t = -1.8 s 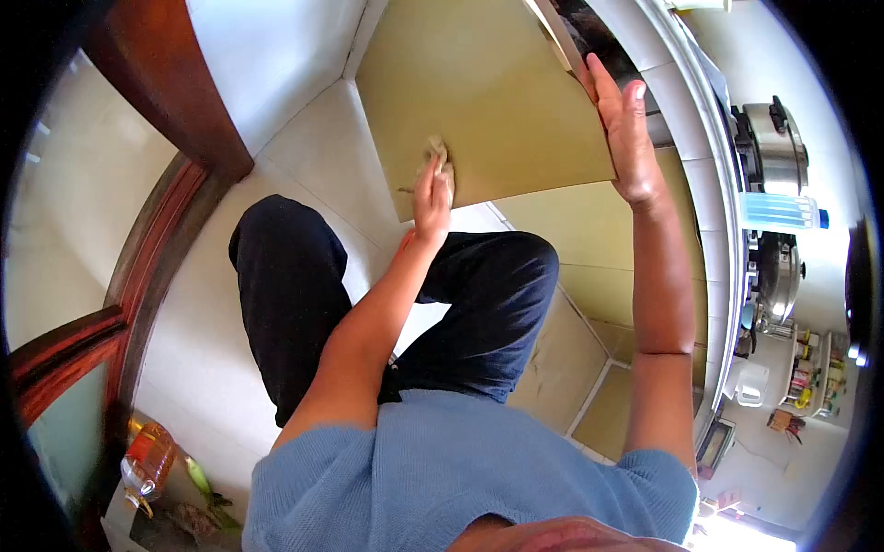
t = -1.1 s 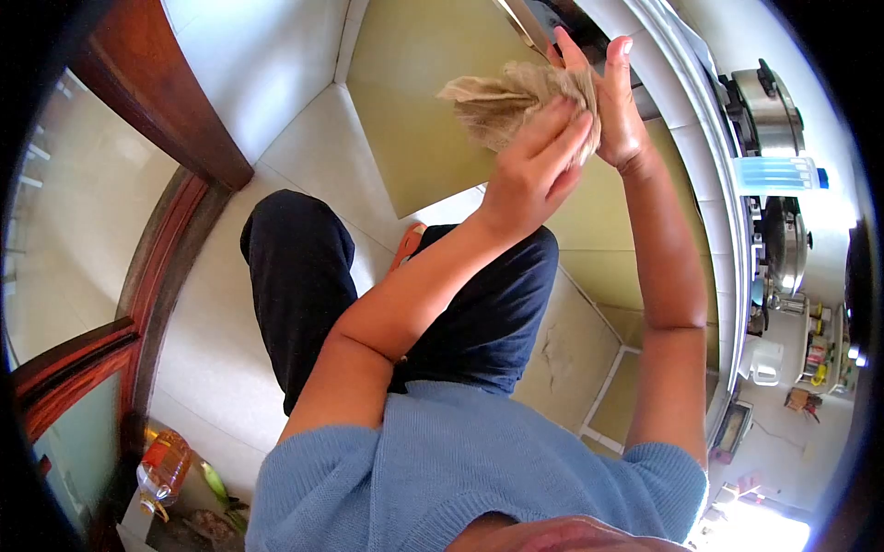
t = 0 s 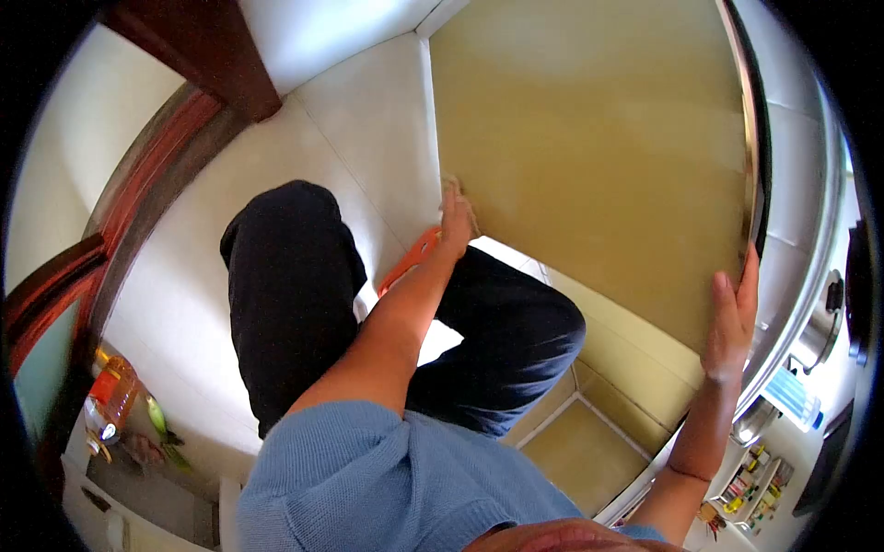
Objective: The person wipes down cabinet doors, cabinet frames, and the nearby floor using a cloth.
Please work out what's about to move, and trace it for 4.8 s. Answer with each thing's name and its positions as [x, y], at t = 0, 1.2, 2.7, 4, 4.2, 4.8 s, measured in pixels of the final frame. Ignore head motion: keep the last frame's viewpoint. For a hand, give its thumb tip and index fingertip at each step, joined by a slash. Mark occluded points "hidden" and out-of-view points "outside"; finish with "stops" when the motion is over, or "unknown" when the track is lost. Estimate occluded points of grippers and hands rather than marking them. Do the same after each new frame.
beige cleaning cloth: [459, 204] outside [435, 11] outside outside outside
olive-yellow cabinet door: [594, 152] [614, 113] [607, 134] [605, 124] stops
left hand: [461, 195]/[457, 179] outside [449, 18]/[449, 8] [461, 7]/[462, 2] outside outside
right hand: [725, 269]/[738, 229] [714, 302]/[735, 259] [737, 344]/[756, 329] [741, 312]/[756, 297] [743, 313]/[758, 300] [741, 309]/[759, 290]

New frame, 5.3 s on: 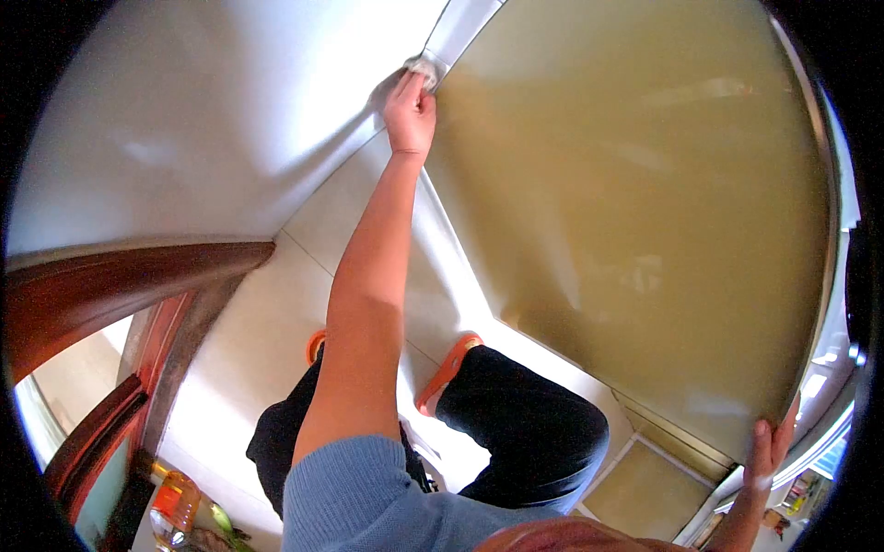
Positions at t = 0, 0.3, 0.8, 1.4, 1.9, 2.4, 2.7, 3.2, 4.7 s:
beige cleaning cloth: [413, 75] [422, 39] outside outside outside [474, 13] hidden hidden [781, 446]
olive-yellow cabinet door: [635, 214] [634, 209] [639, 212] [648, 221] [650, 223] [661, 254] [672, 279] [690, 338] [673, 535]
left hand: [428, 93]/[429, 72] [454, 42]/[461, 12] unknown
right hand: [765, 425]/[793, 382] [762, 421]/[785, 365] [749, 416]/[773, 362] [748, 403]/[774, 355] [750, 404]/[778, 355] [753, 413]/[783, 365] [758, 410]/[785, 369] [759, 419]/[786, 376] [705, 508]/[725, 499]

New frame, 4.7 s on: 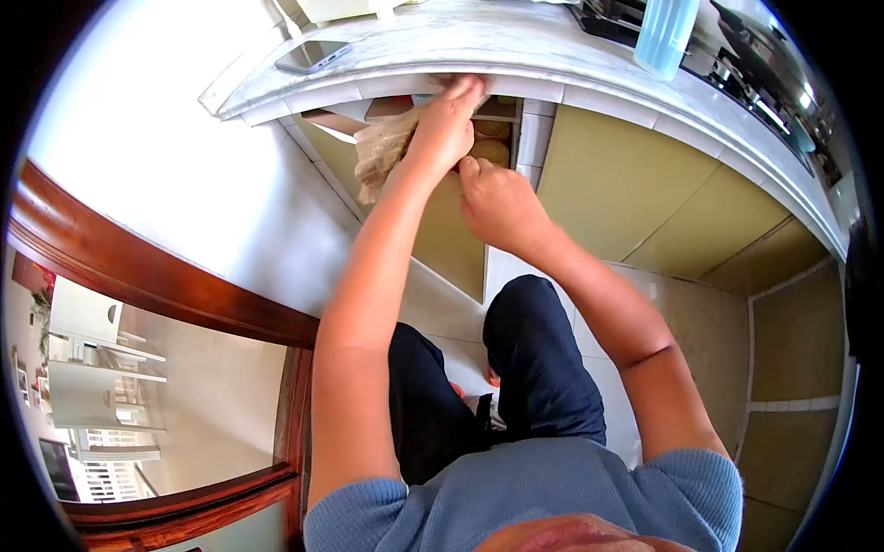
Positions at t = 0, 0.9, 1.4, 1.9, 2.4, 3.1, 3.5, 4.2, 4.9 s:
beige cleaning cloth: [387, 148] [343, 157] [441, 190] [381, 145] [381, 177] [375, 181] [431, 187] [413, 193] [463, 291]
olive-yellow cabinet door: [431, 221] [395, 207] [375, 205] [410, 217] [404, 205] [402, 206] [382, 212] [388, 215] [398, 209]
left hand: [463, 115]/[480, 82] [342, 156]/[330, 133] [447, 174]/[446, 156] [391, 151]/[393, 137] [345, 126]/[344, 118] [355, 143]/[354, 136] [454, 184]/[435, 161] [428, 192]/[411, 175] [471, 285]/[468, 273]
right hand: [471, 194]/[476, 174] [454, 170]/[470, 169] [509, 143]/[466, 172] [487, 168]/[487, 184] [478, 189]/[481, 180] [479, 184]/[479, 182] [515, 152]/[465, 173] [523, 159]/[460, 185] [514, 159]/[470, 172]

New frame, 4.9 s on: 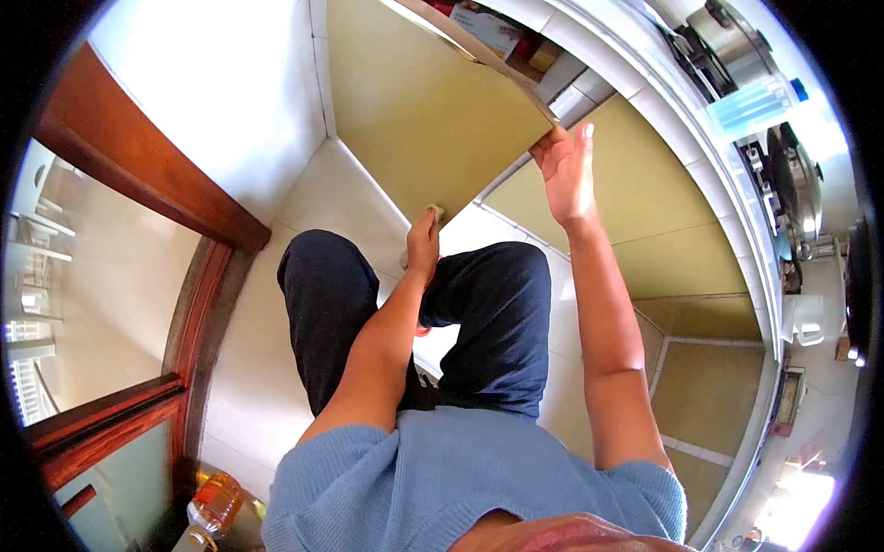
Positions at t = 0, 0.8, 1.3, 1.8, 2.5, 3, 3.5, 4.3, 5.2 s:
beige cleaning cloth: [428, 225] [403, 197] [346, 150] [380, 187] [406, 186] [350, 71] [407, 189] [237, 176] [432, 210]
olive-yellow cabinet door: [428, 108] [433, 117] [441, 108] [451, 112] [452, 100] [460, 106] [455, 109] [319, 84] [252, 113]
left hand: [439, 221]/[440, 208] [401, 185]/[400, 177] [299, 151]/[329, 120] [374, 175]/[370, 173] [418, 166]/[413, 167] [382, 59]/[362, 53] [412, 186]/[414, 181] [219, 188]/[217, 177] [415, 209]/[419, 184]
right hand: [592, 122]/[524, 109] [574, 140]/[518, 121] [571, 137]/[551, 112] [551, 126]/[548, 141] [557, 133]/[553, 133] [560, 138]/[556, 136] [561, 127]/[561, 118] [359, 216]/[371, 200] [450, 201]/[432, 179]

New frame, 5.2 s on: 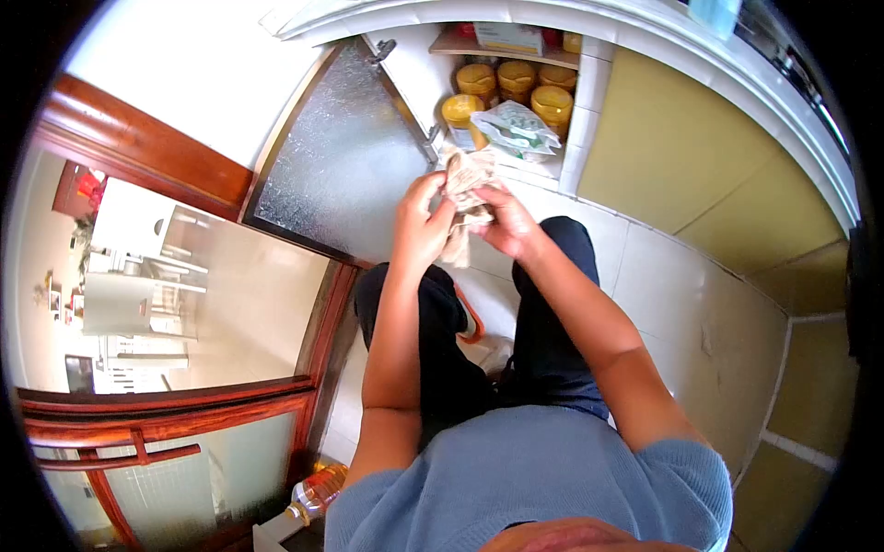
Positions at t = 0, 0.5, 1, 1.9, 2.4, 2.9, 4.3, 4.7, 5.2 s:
beige cleaning cloth: [466, 196] [454, 186] [505, 150] [600, 65] [581, 150] [583, 160] [717, 149] [708, 235] [734, 297]
left hand: [448, 197]/[447, 178] [339, 169]/[324, 157] [329, 137]/[320, 117] [478, 160]/[482, 146] [456, 164]/[461, 153] [451, 166]/[460, 155] [453, 169]/[453, 157] [665, 90]/[666, 88] [690, 67]/[698, 73]
right hand: [477, 185]/[465, 173] [466, 175]/[463, 167] [517, 144]/[518, 134] [591, 73]/[581, 50] [577, 160]/[571, 153] [574, 171]/[568, 162] [712, 167]/[702, 146] [727, 251]/[725, 238] [745, 304]/[743, 294]

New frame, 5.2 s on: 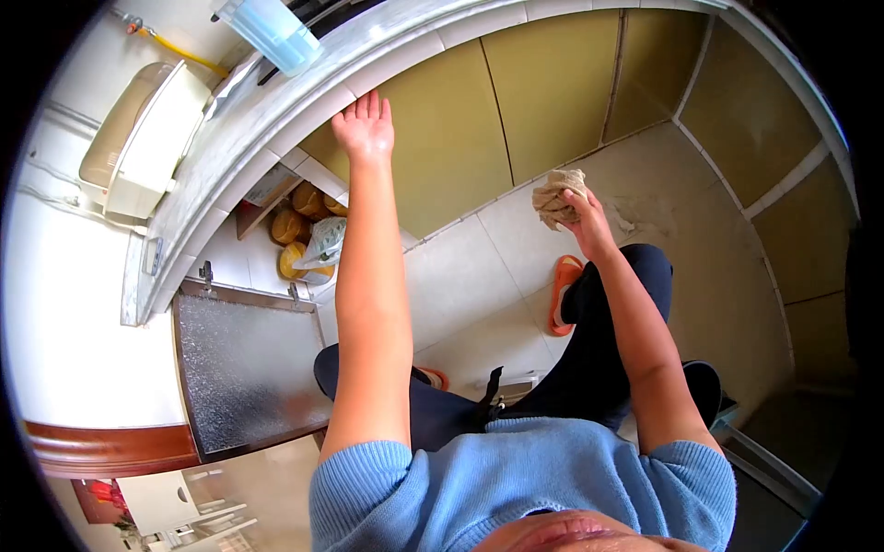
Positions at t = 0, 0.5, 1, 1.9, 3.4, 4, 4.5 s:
beige cleaning cloth: [558, 197] [508, 43] [565, 26] [492, 101] [388, 109] [415, 105] [448, 117]
left hand: [335, 104]/[355, 90] [355, 132]/[366, 110] [321, 132]/[329, 99] [324, 133]/[327, 97] [324, 130]/[337, 96] stops
right hand: [571, 191]/[565, 184] [490, 57]/[498, 45] [514, 23]/[542, 10] [459, 113]/[474, 92] [333, 138]/[347, 122] [401, 136]/[398, 109] [442, 134]/[434, 116]

